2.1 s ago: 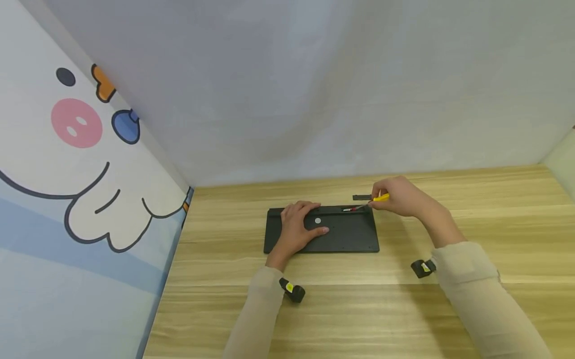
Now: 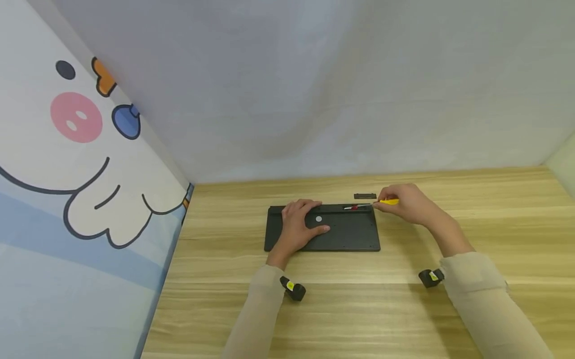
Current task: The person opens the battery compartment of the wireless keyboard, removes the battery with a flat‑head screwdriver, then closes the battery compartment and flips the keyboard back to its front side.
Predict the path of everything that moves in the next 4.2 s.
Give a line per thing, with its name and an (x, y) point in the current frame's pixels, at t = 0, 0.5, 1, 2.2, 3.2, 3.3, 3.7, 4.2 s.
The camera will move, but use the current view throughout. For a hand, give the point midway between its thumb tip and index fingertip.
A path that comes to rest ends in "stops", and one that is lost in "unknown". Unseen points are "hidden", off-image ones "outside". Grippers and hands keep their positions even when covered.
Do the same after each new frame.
yellow-handled screwdriver: hidden (386, 204) (386, 205) (389, 205) (418, 214) (421, 215) (425, 223) (425, 224)

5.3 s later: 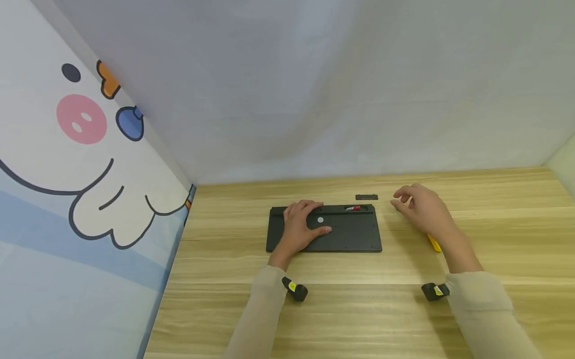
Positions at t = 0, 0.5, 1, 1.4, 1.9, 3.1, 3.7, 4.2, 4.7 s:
red and silver battery: (353, 208) (353, 208) (352, 208) (352, 208) (354, 206) (385, 192) (389, 191) (390, 192) (391, 195)
right hand: (384, 200) (361, 204) (349, 207) (349, 206) (354, 203) (381, 192) (385, 190) (387, 191) (388, 196)

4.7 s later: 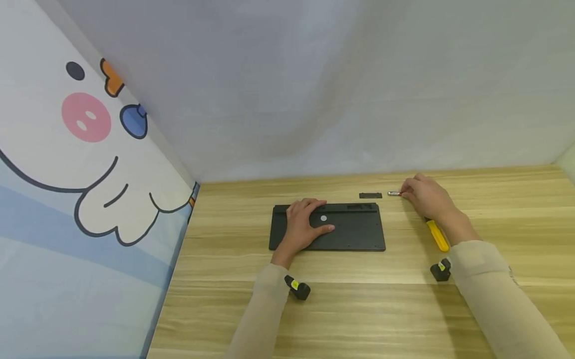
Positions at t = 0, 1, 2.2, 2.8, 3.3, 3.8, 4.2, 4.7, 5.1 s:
black battery cover: (370, 195) (370, 195) (368, 193) (368, 191) (369, 192) (367, 191) (367, 192) (361, 197) (357, 203)
right hand: (392, 194) (384, 189) (364, 195) (364, 193) (365, 192) (365, 190) (363, 189) (357, 194) (355, 198)

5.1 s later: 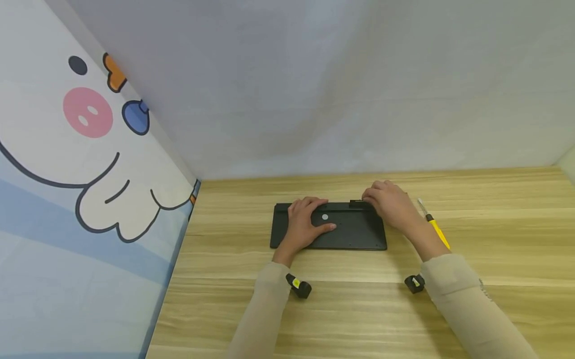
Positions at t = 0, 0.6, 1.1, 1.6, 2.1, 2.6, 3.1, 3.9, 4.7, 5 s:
right hand: (357, 198) (356, 202) (355, 202) (355, 201) (353, 206) (353, 206) (353, 206) (354, 207) (374, 207) (397, 209)

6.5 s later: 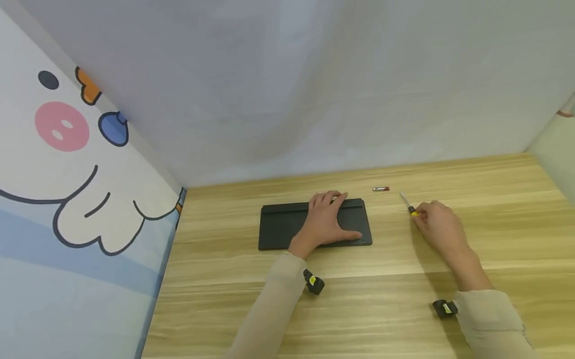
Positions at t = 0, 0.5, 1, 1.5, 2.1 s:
black wireless keyboard: (314, 224) (314, 224) (314, 224) (316, 225) (321, 214)
left hand: (346, 212) (356, 216) (357, 217) (360, 217) (360, 199)

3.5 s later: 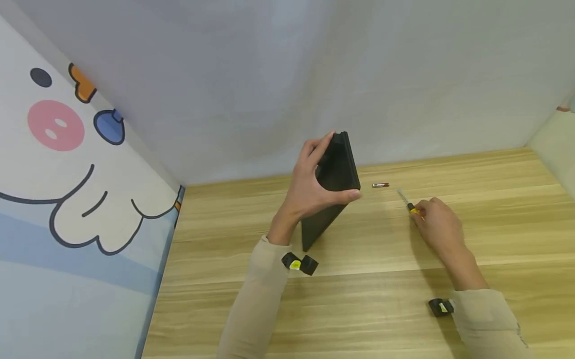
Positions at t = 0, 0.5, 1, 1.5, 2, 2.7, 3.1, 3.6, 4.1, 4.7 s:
black wireless keyboard: (327, 195) (321, 191) (314, 193) (316, 196) (322, 198) (326, 195) (321, 196) (319, 197) (319, 199) (320, 202)
left hand: (340, 161) (319, 156) (301, 161) (297, 164) (303, 165) (298, 162) (287, 164) (276, 172) (268, 183) (267, 197)
right hand: (402, 211) (402, 207) (402, 203) (374, 207) (345, 219) (335, 222) (333, 223) (343, 220) (353, 213) (360, 208)

